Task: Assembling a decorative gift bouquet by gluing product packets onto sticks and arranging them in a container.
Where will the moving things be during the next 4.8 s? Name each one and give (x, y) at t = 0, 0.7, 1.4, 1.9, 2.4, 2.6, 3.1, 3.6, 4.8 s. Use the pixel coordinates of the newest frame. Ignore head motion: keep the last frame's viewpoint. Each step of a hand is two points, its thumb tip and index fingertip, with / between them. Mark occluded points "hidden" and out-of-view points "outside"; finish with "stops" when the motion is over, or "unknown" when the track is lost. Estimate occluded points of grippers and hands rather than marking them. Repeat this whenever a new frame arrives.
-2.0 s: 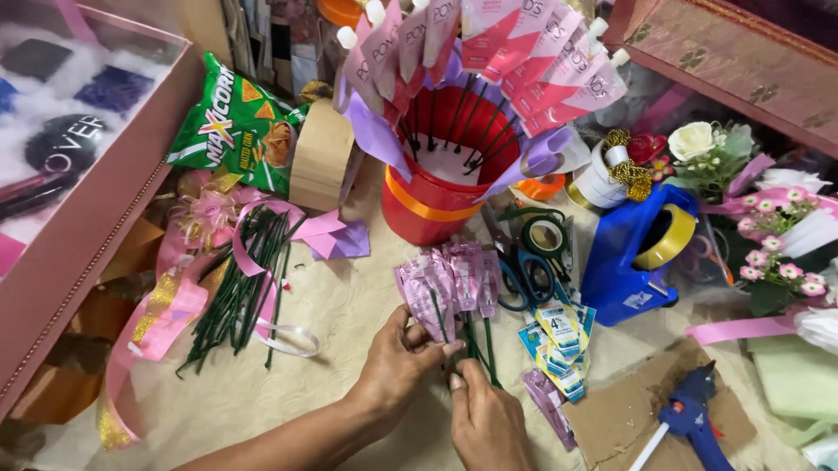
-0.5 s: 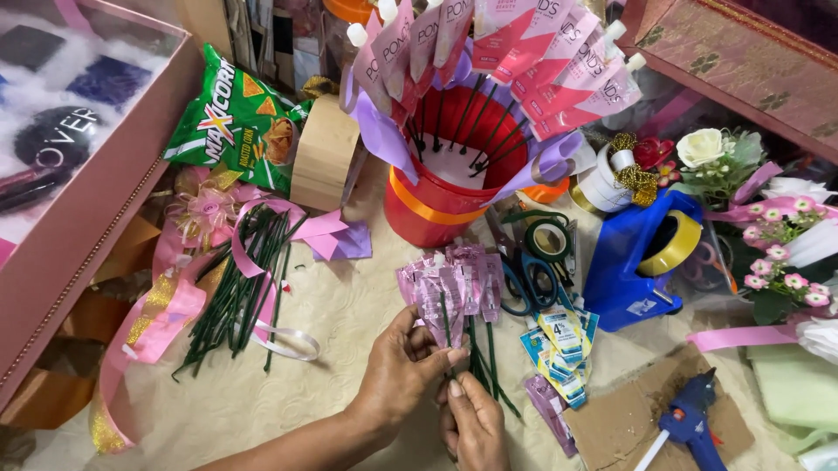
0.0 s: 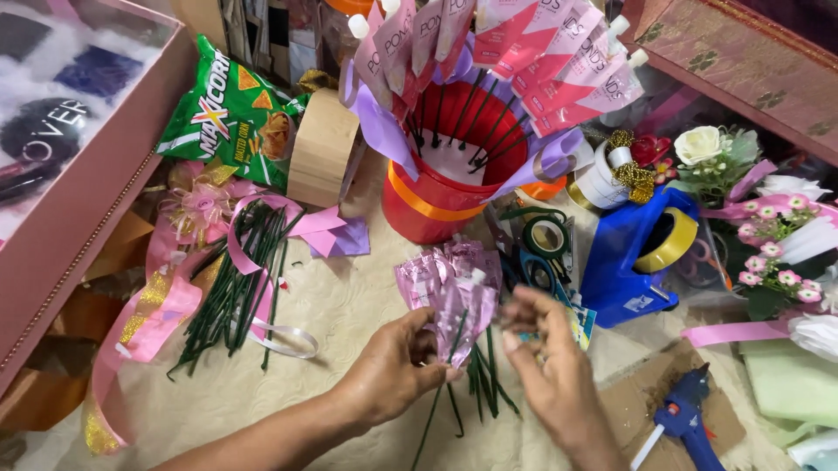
left hand: (462, 370)/(458, 320) (452, 382)/(463, 348) (451, 385)/(468, 343) (448, 358)/(446, 353) (444, 357)/(459, 341) (445, 352)/(450, 345) (441, 357)/(448, 347) (440, 359)/(455, 346) (442, 358)/(461, 339)
right hand: (503, 338)/(514, 292) (471, 329)/(489, 238) (478, 336)/(480, 241) (475, 338)/(471, 239) (502, 329)/(503, 295) (484, 352)/(465, 333) (474, 350)/(453, 330) (478, 347)/(457, 331) (562, 370)/(548, 345)

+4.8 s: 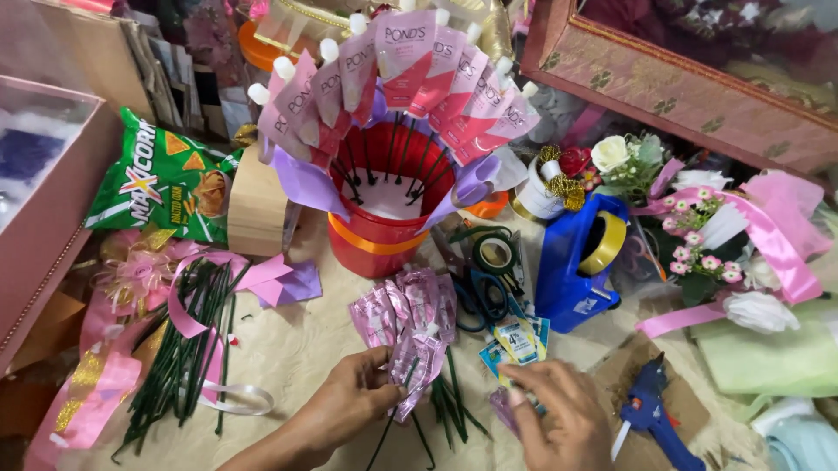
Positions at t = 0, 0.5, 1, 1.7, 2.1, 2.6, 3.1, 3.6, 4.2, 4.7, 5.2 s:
pink sachet on a green stick: (415, 362) (416, 363) (415, 365) (410, 364) (410, 364) (411, 363) (411, 364) (410, 365) (404, 352) (393, 351) (391, 353)
left hand: (403, 392)/(421, 369) (405, 393)/(417, 379) (408, 393)/(420, 373) (401, 391)/(412, 375) (401, 391)/(411, 377) (401, 391)/(407, 378) (402, 392)/(417, 374) (403, 390)/(415, 372) (393, 373)/(399, 371) (386, 370)/(394, 372) (391, 367)/(397, 363)
right hand: (516, 387)/(500, 364) (633, 285)/(620, 286) (607, 282)/(607, 281) (614, 303)/(607, 308) (608, 311)/(603, 315) (600, 305)/(599, 321) (597, 305)/(596, 329) (595, 313)/(595, 329) (434, 355)/(446, 368) (411, 350)/(427, 357) (410, 351)/(413, 345)

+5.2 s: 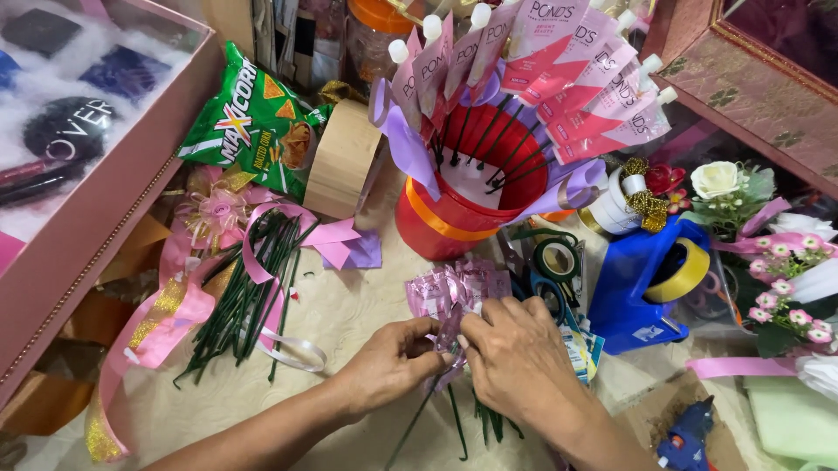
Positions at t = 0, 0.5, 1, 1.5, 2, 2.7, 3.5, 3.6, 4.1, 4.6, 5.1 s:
pink sachet on a green stick: (449, 340) (443, 341) (449, 319) (442, 327) (445, 335) (446, 327) (445, 321) (445, 322) (445, 324) (452, 323) (449, 336)
left hand: (449, 354)/(453, 351) (440, 335)/(411, 356) (433, 322)/(404, 346) (443, 319)/(435, 341) (445, 322)/(435, 344) (439, 315)/(443, 328) (439, 322)/(446, 330) (440, 322)/(449, 329) (440, 325)/(450, 326) (436, 364)/(444, 333) (439, 372)/(464, 338)
right hand: (469, 343)/(472, 337) (458, 345)/(467, 346) (454, 327)/(487, 316) (453, 328)/(458, 334) (462, 335)/(443, 327) (677, 306)/(669, 329) (672, 334)/(666, 354) (665, 335)/(661, 356) (659, 335)/(650, 366) (628, 356)/(627, 369) (463, 346)/(483, 353)

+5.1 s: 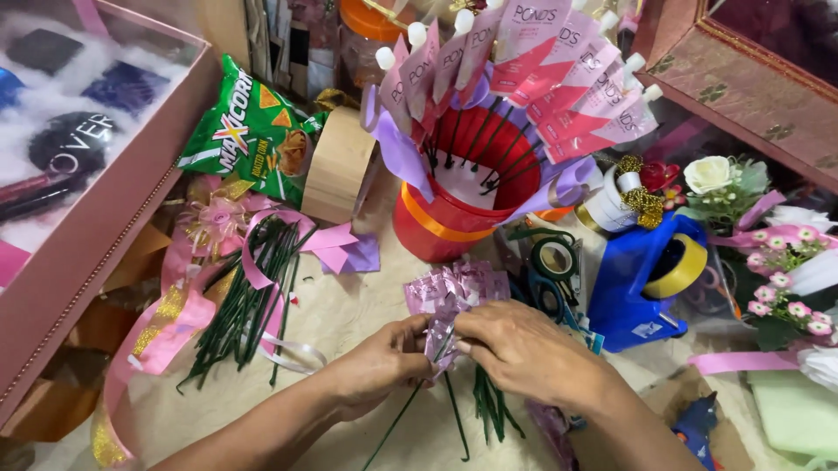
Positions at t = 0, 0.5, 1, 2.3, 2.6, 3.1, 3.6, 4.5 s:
pink sachet on a green stick: (444, 336) (439, 341) (440, 327) (443, 315) (460, 317) (478, 313) (465, 310) (461, 315)
left hand: (435, 372)/(459, 338) (436, 373)/(463, 335) (438, 339)/(460, 321) (441, 328)/(453, 329) (450, 344)/(478, 339) (463, 363)/(475, 352) (457, 363)/(461, 348) (451, 366)/(450, 348)
right hand: (458, 345)/(478, 352) (450, 345)/(470, 352) (447, 339)/(453, 344) (450, 340)/(464, 359) (472, 340)/(471, 359) (487, 333)/(489, 359) (666, 323)/(667, 323) (678, 330)/(668, 334)

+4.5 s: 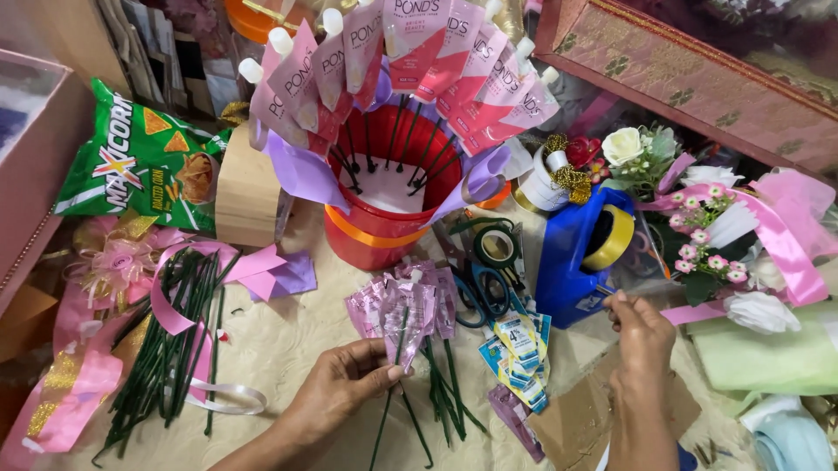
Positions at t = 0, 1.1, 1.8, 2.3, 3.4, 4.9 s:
pink sachet on a green stick: (406, 318) (405, 318) (412, 319) (398, 324) (404, 311) (423, 330)
left hand: (400, 372)/(399, 353) (400, 370)/(395, 354) (395, 371)/(412, 350) (391, 374)/(409, 358) (383, 343)/(393, 355) (404, 363)/(396, 377)
right hand: (616, 296)/(608, 300) (597, 301)/(603, 312) (444, 355)/(445, 365) (409, 351)/(406, 351) (389, 343)/(407, 341) (416, 354)/(423, 396)

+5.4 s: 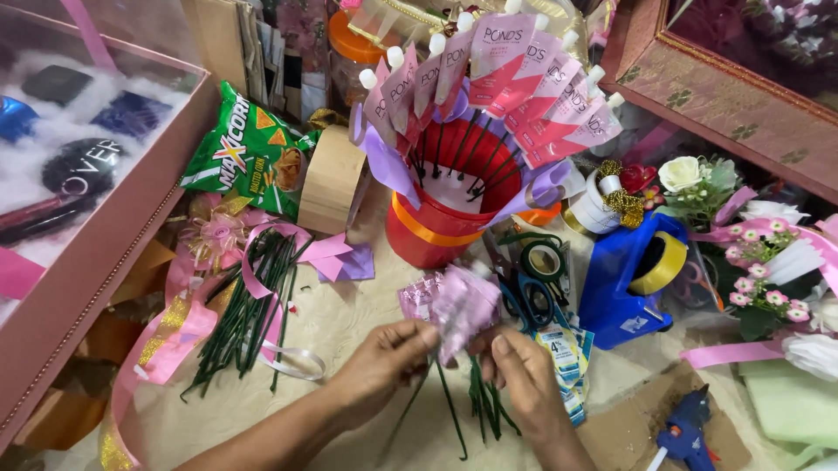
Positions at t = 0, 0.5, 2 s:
pink sachet on a green stick: (462, 307) (408, 279) (436, 269)
left hand: (436, 335)/(438, 354) (410, 308)/(418, 315) (456, 342)/(462, 337)
right hand: (496, 340)/(476, 363) (417, 378)/(409, 396) (441, 365)/(429, 343)

